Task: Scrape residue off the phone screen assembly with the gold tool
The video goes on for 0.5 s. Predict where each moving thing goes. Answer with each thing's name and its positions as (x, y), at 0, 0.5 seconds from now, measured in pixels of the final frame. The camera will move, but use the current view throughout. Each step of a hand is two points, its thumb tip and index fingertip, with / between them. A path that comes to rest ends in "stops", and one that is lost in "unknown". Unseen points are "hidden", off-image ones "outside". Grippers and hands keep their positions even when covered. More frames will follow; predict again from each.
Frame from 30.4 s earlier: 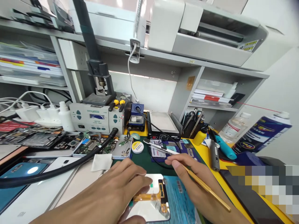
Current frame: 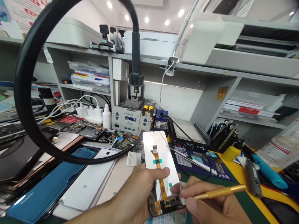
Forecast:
left hand: (172, 170)/(175, 169) (179, 176)/(176, 176)

